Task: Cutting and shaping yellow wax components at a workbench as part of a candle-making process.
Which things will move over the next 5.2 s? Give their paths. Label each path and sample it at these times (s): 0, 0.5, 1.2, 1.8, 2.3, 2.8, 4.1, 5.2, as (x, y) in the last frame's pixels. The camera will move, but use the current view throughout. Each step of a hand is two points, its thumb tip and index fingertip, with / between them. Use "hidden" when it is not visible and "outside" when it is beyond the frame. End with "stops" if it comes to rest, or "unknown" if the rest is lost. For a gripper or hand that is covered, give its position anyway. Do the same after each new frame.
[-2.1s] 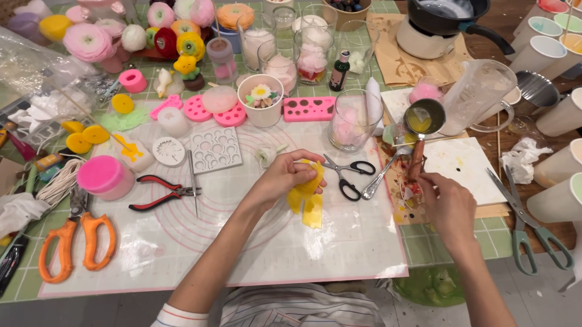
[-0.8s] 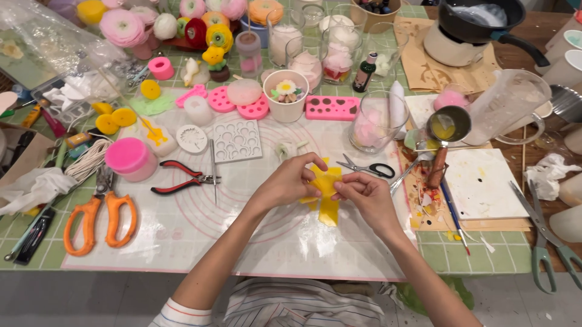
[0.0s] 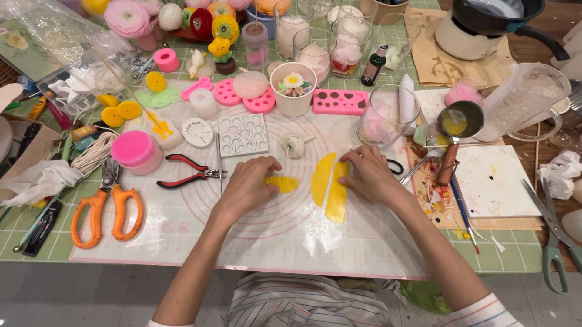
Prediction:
rectangular yellow wax strip: (337, 193) (327, 191) (311, 196) (318, 191) (315, 197) (317, 197) (319, 216) (339, 171)
fringed yellow wax piece: (278, 184) (267, 191) stops
round yellow wax disc: (156, 82) (156, 82) (156, 82) (156, 82) (156, 82) hidden (349, 146) (343, 161)
left hand: (275, 189)/(277, 170) (316, 181)/(313, 163) (12, 29)/outside (27, 55)/(27, 51) (168, 59)/(157, 53) (162, 43)/(159, 36) (332, 214)/(323, 192) (340, 171)/(328, 149)
right hand: (341, 182)/(343, 161) (347, 167)/(345, 161) (335, 170)/(329, 164) (344, 171)/(334, 163) (342, 178)/(332, 173) (343, 179)/(333, 173) (361, 156)/(349, 144) (359, 164)/(343, 149)

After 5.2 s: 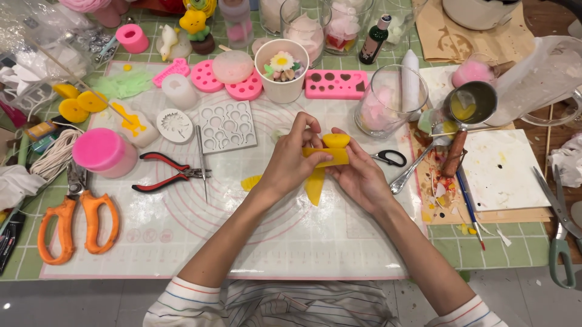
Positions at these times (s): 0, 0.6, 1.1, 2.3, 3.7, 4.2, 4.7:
rectangular yellow wax strip: (327, 157) (325, 158) (327, 160) (331, 155) (337, 164) (333, 151) (323, 149)
round yellow wax disc: (336, 141) (333, 145) (337, 143) (345, 144) (351, 152) (361, 138) (369, 143)
left hand: (329, 156)/(315, 132) (330, 157)/(315, 132) (332, 156)/(319, 154) (327, 155)/(319, 148) (336, 165)/(327, 154) (323, 156)/(323, 144) (309, 146)/(312, 140)
right hand: (350, 148)/(332, 131) (347, 149)/(328, 136) (351, 148)/(333, 136) (361, 144)/(332, 140) (362, 155)/(331, 147) (377, 143)/(354, 133) (375, 150)/(363, 132)

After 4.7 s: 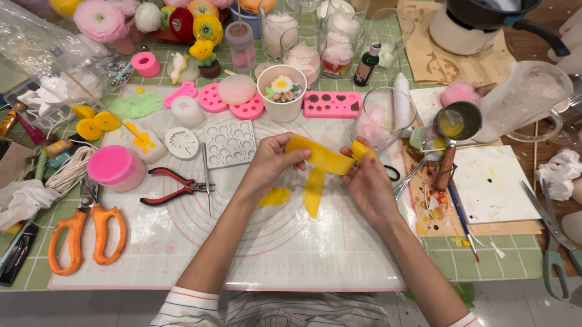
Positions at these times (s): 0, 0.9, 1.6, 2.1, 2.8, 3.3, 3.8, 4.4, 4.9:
rectangular yellow wax strip: (320, 155) (311, 153) (314, 75) (319, 99) (312, 120) (314, 120) (315, 110) (328, 130) (327, 150)
round yellow wax disc: (363, 150) (349, 188) (324, 231) (329, 239) (362, 201) (365, 201) (371, 195) (378, 188) (389, 183)
left hand: (308, 153)/(310, 148) (304, 156)/(307, 153) (313, 70)/(309, 66) (313, 96)/(312, 95) (301, 115)/(302, 115) (301, 125)/(302, 118) (306, 111)/(306, 109) (322, 136)/(320, 134) (317, 155)/(317, 149)
right hand: (369, 156)/(357, 140) (337, 191)/(337, 183) (316, 243)/(308, 228) (325, 249)/(314, 233) (362, 208)/(348, 194) (366, 208)/(354, 195) (374, 200)/(360, 185) (381, 195)/(367, 180) (391, 193)/(383, 173)

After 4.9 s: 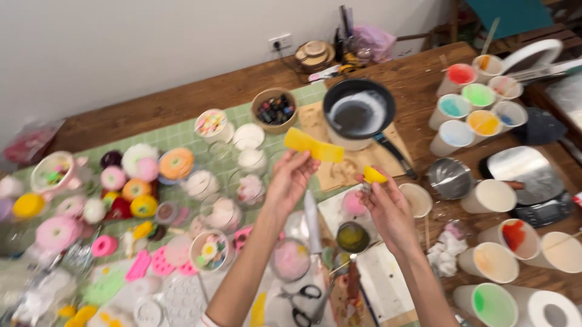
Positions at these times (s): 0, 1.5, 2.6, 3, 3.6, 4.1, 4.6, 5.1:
rectangular yellow wax strip: (314, 147) (320, 165) (329, 168) (331, 174) (327, 175) stops
round yellow wax disc: (375, 175) (350, 155) (350, 156) (345, 158) (340, 158) stops
left hand: (304, 153)/(304, 147) (322, 170)/(314, 154) (330, 167)/(316, 134) (342, 169)/(344, 156) (337, 166)/(337, 156) (332, 167)/(335, 157) stops
right hand: (377, 185)/(369, 167) (362, 160)/(342, 150) (358, 163)/(341, 153) (354, 165)/(339, 157) (352, 163)/(334, 157) (347, 166)/(330, 155) (344, 170)/(337, 152) (343, 169)/(336, 153)

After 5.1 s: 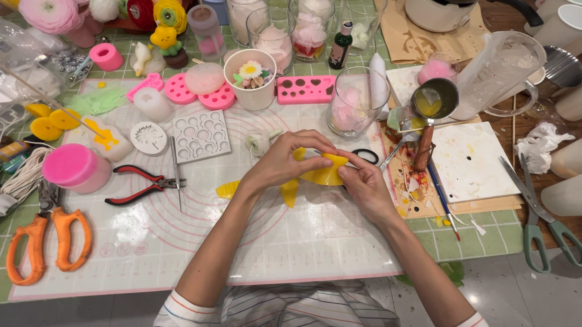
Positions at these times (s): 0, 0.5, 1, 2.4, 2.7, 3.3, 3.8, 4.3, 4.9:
rectangular yellow wax strip: (321, 175) (323, 176) (325, 178) (329, 171) (330, 171) (329, 171) (328, 170) (328, 170) (332, 167)
round yellow wax disc: (335, 159) (335, 158) (335, 160) (349, 158) (349, 158) (347, 158) (346, 158) (346, 157) (349, 152)
left hand: (329, 166)/(335, 155) (333, 167)/(334, 155) (335, 166)/(335, 155) (340, 170)/(338, 155) (341, 170)/(339, 155) (339, 169)/(339, 155) (340, 169)/(338, 154) (340, 168)/(338, 155) (333, 163)/(339, 148)
right hand: (341, 169)/(333, 151) (344, 166)/(332, 151) (345, 167)/(332, 153) (356, 165)/(344, 149) (355, 164)/(344, 150) (351, 168)/(342, 150) (351, 167)/(343, 151) (355, 166)/(343, 151) (359, 161)/(350, 148)

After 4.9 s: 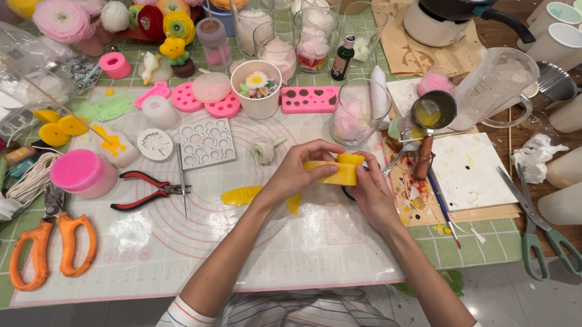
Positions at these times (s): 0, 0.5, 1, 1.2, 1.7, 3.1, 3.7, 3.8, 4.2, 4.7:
left hand: (336, 169)/(342, 155) (337, 175)/(342, 157) (338, 175)/(341, 156) (338, 176)/(341, 157) (340, 175)/(342, 160) (337, 174)/(341, 163) (339, 177)/(336, 177) (338, 176)/(335, 176) (337, 177)/(333, 166) (341, 173)/(341, 161)
right hand: (360, 168)/(351, 155) (355, 169)/(345, 158) (356, 169)/(345, 158) (354, 170)/(343, 157) (349, 174)/(345, 160) (352, 172)/(344, 162) (364, 169)/(355, 157) (362, 171)/(354, 156) (355, 176)/(350, 161) (353, 175)/(348, 161)

